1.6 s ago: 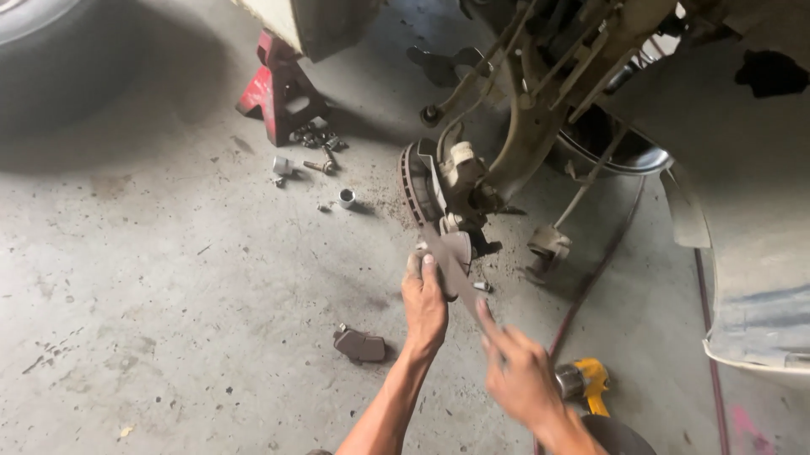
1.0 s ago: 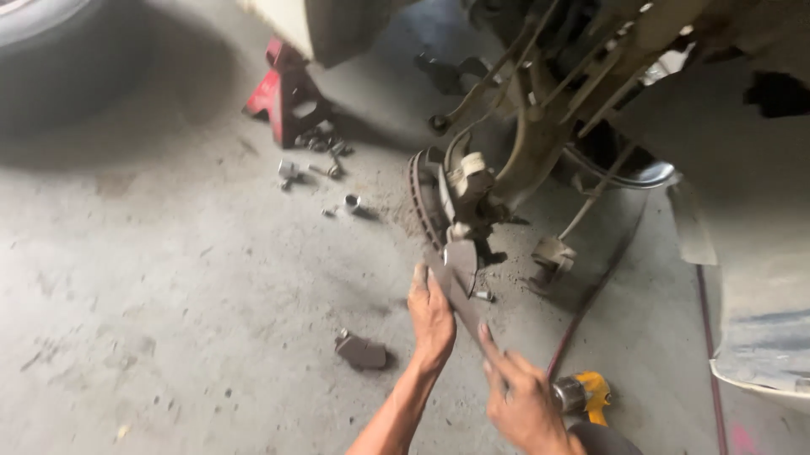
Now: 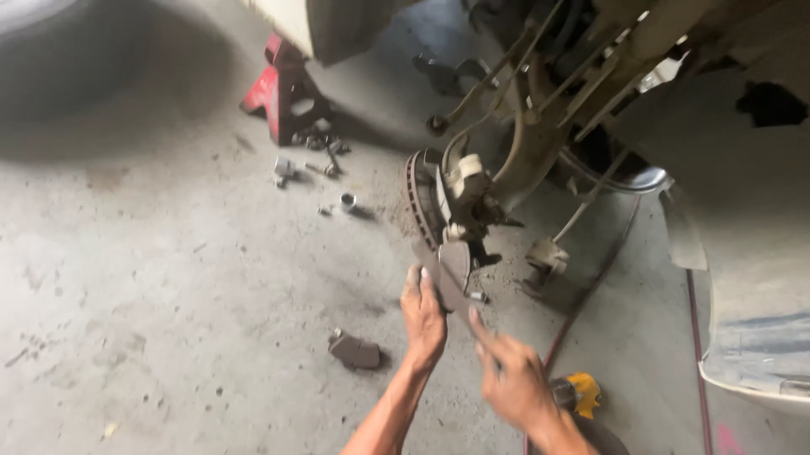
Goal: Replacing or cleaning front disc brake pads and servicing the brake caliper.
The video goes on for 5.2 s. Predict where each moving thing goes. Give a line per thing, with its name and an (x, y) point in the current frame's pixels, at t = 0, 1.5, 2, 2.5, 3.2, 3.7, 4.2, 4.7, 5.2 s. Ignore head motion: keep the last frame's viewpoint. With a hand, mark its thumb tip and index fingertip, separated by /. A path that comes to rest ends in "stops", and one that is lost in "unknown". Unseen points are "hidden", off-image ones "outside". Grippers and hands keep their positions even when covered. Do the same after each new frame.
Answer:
flat metal file: (453, 293) (441, 252) (446, 298) (438, 241) (440, 242) (447, 289) (442, 247) (455, 252) (441, 294)
brown brake pad: (451, 273) (438, 277) stops
left hand: (423, 276)/(429, 263) (420, 274)/(430, 264) (416, 278)/(431, 277) (416, 272)/(428, 262) (413, 272)/(427, 266) (411, 268)/(426, 274) (413, 270)/(428, 266) (410, 266)/(427, 266) (409, 274)/(425, 279)
right hand: (477, 351)/(469, 310) (463, 326)/(459, 282) (480, 346)/(470, 305) (465, 297)/(457, 257) (468, 297)/(460, 257) (473, 340)/(468, 307) (471, 296)/(462, 260) (487, 314)/(479, 276) (478, 346)/(466, 311)

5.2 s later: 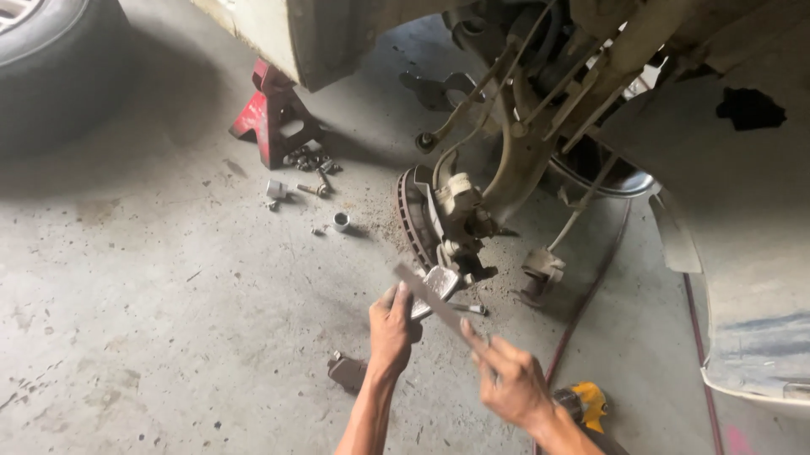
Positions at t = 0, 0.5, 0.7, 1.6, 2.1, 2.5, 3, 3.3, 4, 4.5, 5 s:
flat metal file: (438, 305) (443, 283) (443, 287) (442, 317) (451, 265) (433, 254) (432, 290) (431, 292) (430, 277) (425, 291) (429, 280)
brown brake pad: (432, 291) (440, 295) (440, 297) (443, 289) (447, 296) (435, 291) (429, 291) (429, 294) (427, 308) (436, 295) (436, 289)
left hand: (405, 285)/(421, 289) (413, 295)/(433, 312) (415, 307)/(434, 323) (420, 306)/(438, 308) (427, 302)/(447, 313) (409, 292)/(425, 300) (405, 283)/(415, 298) (406, 281)/(416, 299) (437, 321)/(422, 307) (432, 322)/(423, 310) (433, 321)/(433, 303)
right hand: (476, 356)/(464, 322) (472, 344)/(462, 305) (474, 343)/(463, 308) (476, 386)/(462, 340) (477, 328)/(472, 285) (469, 308)/(458, 268) (468, 340)/(455, 304) (464, 337)/(455, 299) (465, 334)/(454, 291) (461, 346)/(448, 301) (465, 340)/(450, 297)

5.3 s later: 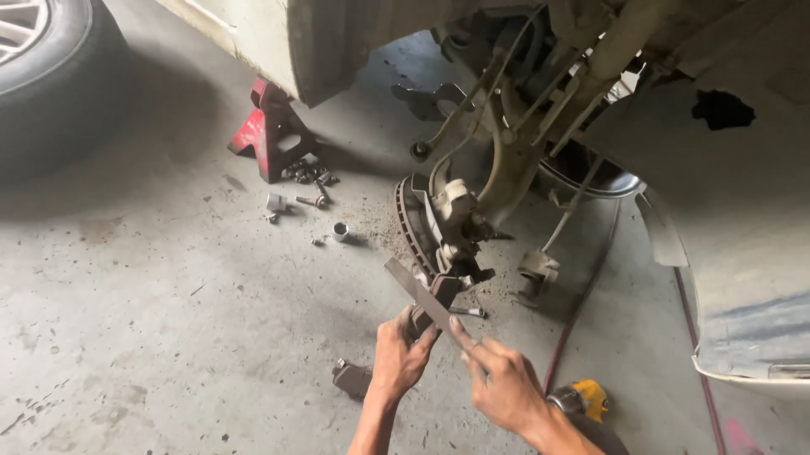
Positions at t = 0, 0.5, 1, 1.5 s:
flat metal file: (428, 302) (440, 300) (411, 287) (439, 254)
left hand: (439, 321)/(431, 310) (452, 329)/(427, 293) (446, 330)/(428, 312) (457, 325)/(435, 298)
right hand: (466, 343)/(450, 302) (477, 353)/(462, 311) (453, 333)/(433, 293) (467, 316)/(456, 276)

